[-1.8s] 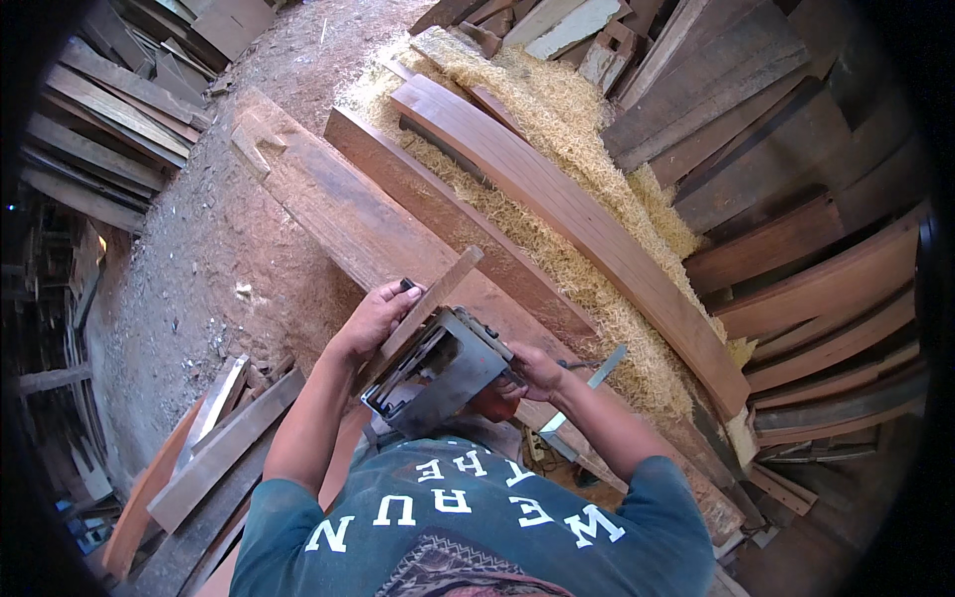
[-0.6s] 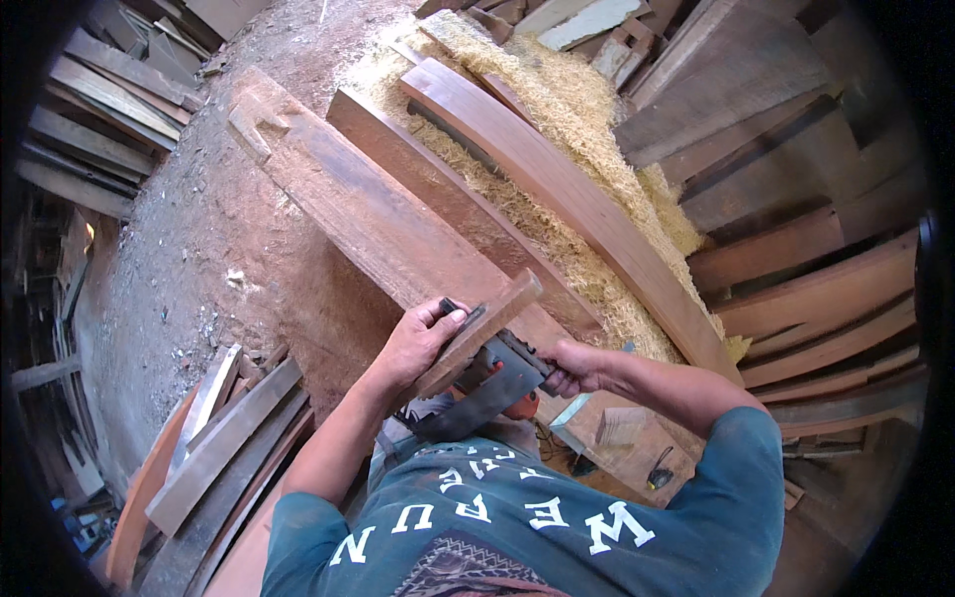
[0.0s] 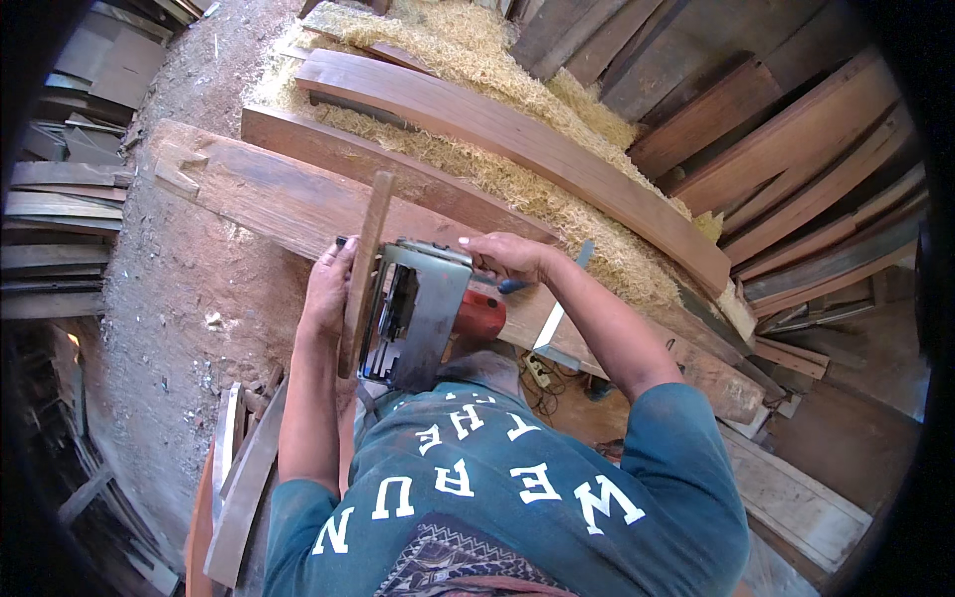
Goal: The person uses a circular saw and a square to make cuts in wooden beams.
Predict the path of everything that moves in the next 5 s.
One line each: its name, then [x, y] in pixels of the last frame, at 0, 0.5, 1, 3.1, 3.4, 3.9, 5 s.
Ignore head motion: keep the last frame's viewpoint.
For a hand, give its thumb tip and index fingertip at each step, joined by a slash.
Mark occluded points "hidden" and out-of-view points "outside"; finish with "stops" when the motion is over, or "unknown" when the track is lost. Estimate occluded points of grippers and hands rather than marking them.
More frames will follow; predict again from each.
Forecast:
circular saw with wooden fence: [418, 313] [426, 323] [426, 311] [424, 265] stops
metal try square: [558, 310] [558, 310] [558, 310] [502, 235] stops
left hand: [355, 241]/[369, 242] [366, 254]/[379, 253] [360, 234]/[375, 236] [350, 197]/[370, 198] stops
right hand: [462, 244]/[470, 271] [465, 269]/[475, 294] [479, 235]/[498, 258] [468, 250]/[455, 227] stops

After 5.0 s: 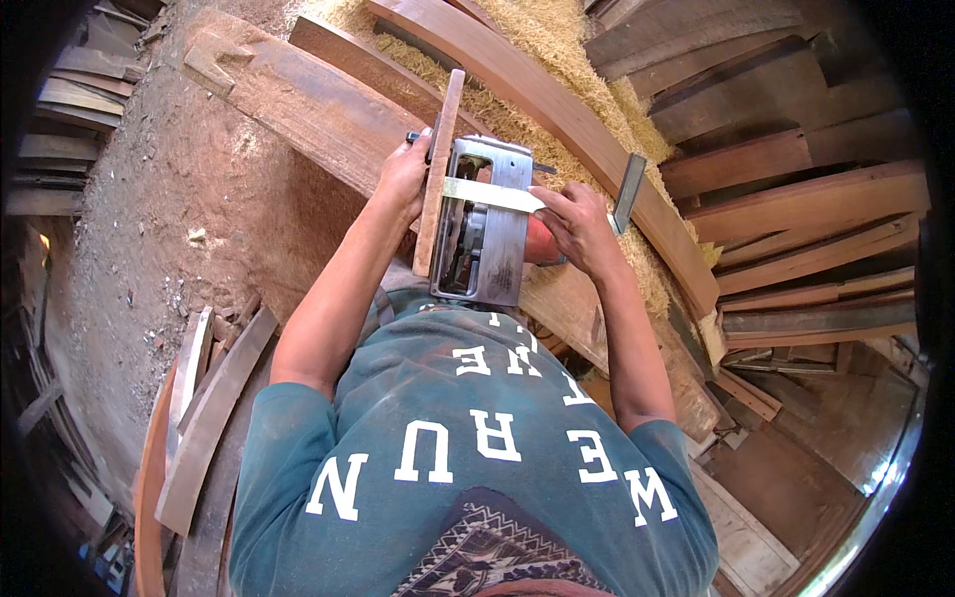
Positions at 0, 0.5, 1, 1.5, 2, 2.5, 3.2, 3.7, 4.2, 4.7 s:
circular saw with wooden fence: [485, 222] [484, 222] [477, 219] [478, 212] [476, 209] [474, 211] [478, 215] [479, 211] [479, 200] [477, 198]
metal try square: [575, 209] [574, 209] [574, 208] [570, 208] [571, 209] [572, 209] [576, 209] [569, 208] [566, 195] [563, 191]
left hand: [427, 130]/[445, 139] [426, 130]/[443, 140] [420, 130]/[439, 138] [419, 126]/[441, 135] [420, 124]/[441, 137] [422, 124]/[442, 133] [423, 122]/[443, 132] [421, 118]/[443, 130] [420, 111]/[444, 123] [422, 110]/[444, 121]
right hand: [545, 219]/[536, 194] [544, 216]/[536, 192] [541, 211]/[532, 189] [540, 206]/[529, 187] [538, 206]/[527, 185] [543, 207]/[530, 188] [540, 210]/[533, 185] [540, 209]/[532, 186] [537, 192]/[529, 171] [536, 187]/[527, 166]

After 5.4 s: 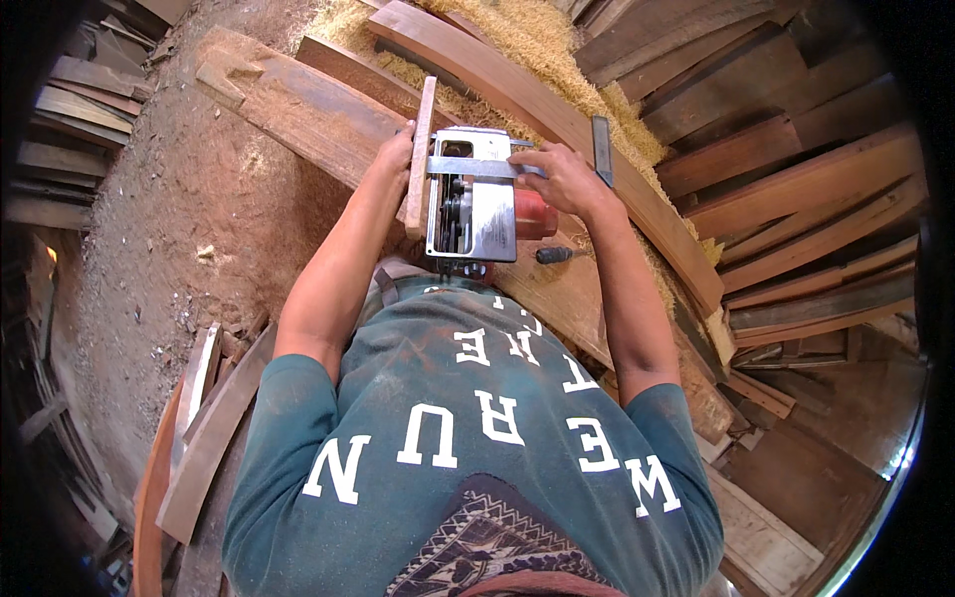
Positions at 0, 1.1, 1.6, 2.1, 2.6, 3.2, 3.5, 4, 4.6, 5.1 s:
circular saw with wooden fence: [475, 199] [472, 200] [471, 200] [462, 206] [455, 206] [449, 219] stops
metal try square: [554, 172] [557, 174] [555, 176] [621, 228] [599, 287] [621, 268] stops
left hand: [415, 119]/[437, 129] [422, 121]/[441, 129] [418, 124]/[435, 130] [407, 130]/[432, 141] [407, 131]/[431, 147] [402, 135]/[423, 149] [402, 140]/[416, 148] stops
right hand: [526, 180]/[516, 162] [527, 182]/[517, 164] [525, 181]/[516, 165] [608, 225]/[614, 229] [595, 272]/[607, 277] [492, 189]/[483, 165] [480, 173]/[469, 155] [476, 173]/[463, 158] [471, 178]/[476, 168] [474, 177]/[456, 161]

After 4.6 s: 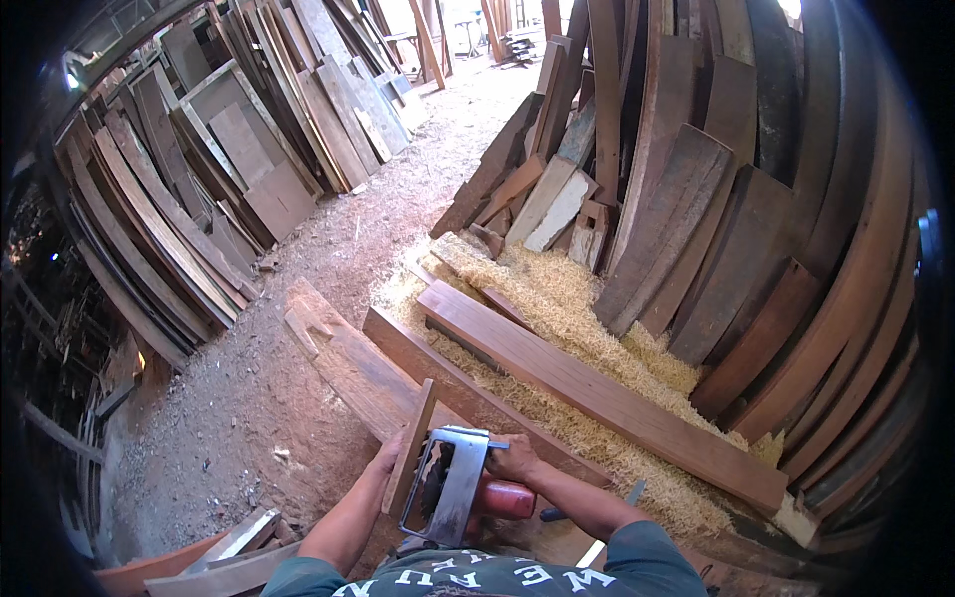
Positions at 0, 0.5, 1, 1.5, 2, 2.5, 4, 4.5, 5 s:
right hand: [480, 452]/[488, 443] [478, 453]/[465, 439] [493, 445]/[478, 449] [486, 450]/[472, 448] [485, 457]/[471, 446] [505, 442]/[498, 439] [515, 447]/[504, 444] [508, 447]/[487, 449] [511, 446]/[500, 467]

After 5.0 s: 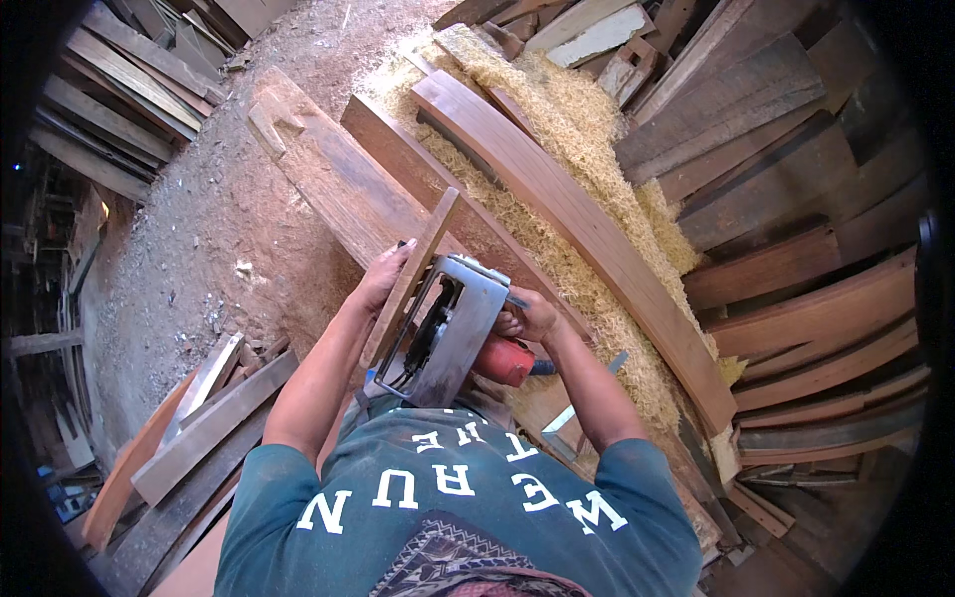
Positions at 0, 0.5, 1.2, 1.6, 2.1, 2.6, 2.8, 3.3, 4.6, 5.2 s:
circular saw with wooden fence: [451, 331] [454, 330] [455, 325] [456, 328] [462, 327] [461, 327] [463, 327] [470, 327] stops
metal try square: [570, 410] [570, 410] [577, 403] [578, 405] [542, 351] [518, 343] [517, 341] [514, 341] [520, 337] [523, 337]
left hand: [415, 242]/[426, 253] [410, 238]/[429, 250] [408, 236]/[429, 249] [415, 236]/[434, 249] [422, 236]/[438, 247] [420, 235]/[437, 246] [423, 234]/[440, 245] stops
right hand: [506, 282]/[491, 305] [549, 288]/[539, 298] [568, 402]/[581, 405] [571, 407]/[580, 408] [558, 357]/[559, 330] [546, 348]/[531, 321] stops

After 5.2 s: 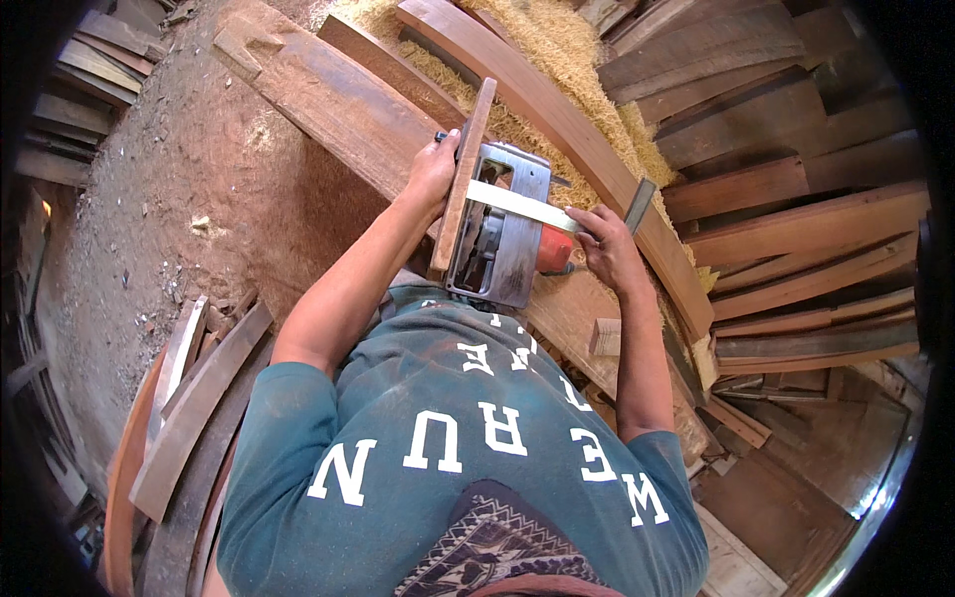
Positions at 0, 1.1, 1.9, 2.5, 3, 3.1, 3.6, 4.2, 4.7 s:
circular saw with wooden fence: [501, 225] [486, 226] [471, 237] [486, 253] [486, 257] stops
metal try square: [575, 222] [587, 308] [590, 297] stops
left hand: [455, 130]/[470, 146] [446, 130]/[463, 146] [456, 142]/[465, 156] [491, 158]/[497, 171] [505, 167]/[507, 181] [505, 170]/[508, 182] stops
right hand: [581, 236]/[571, 212] [577, 307]/[587, 309] [545, 207]/[513, 205] [553, 223]/[530, 235] [552, 232]/[531, 243] [552, 238]/[533, 247] [553, 238]/[525, 232] [556, 234]/[532, 228] [556, 237]/[536, 258]

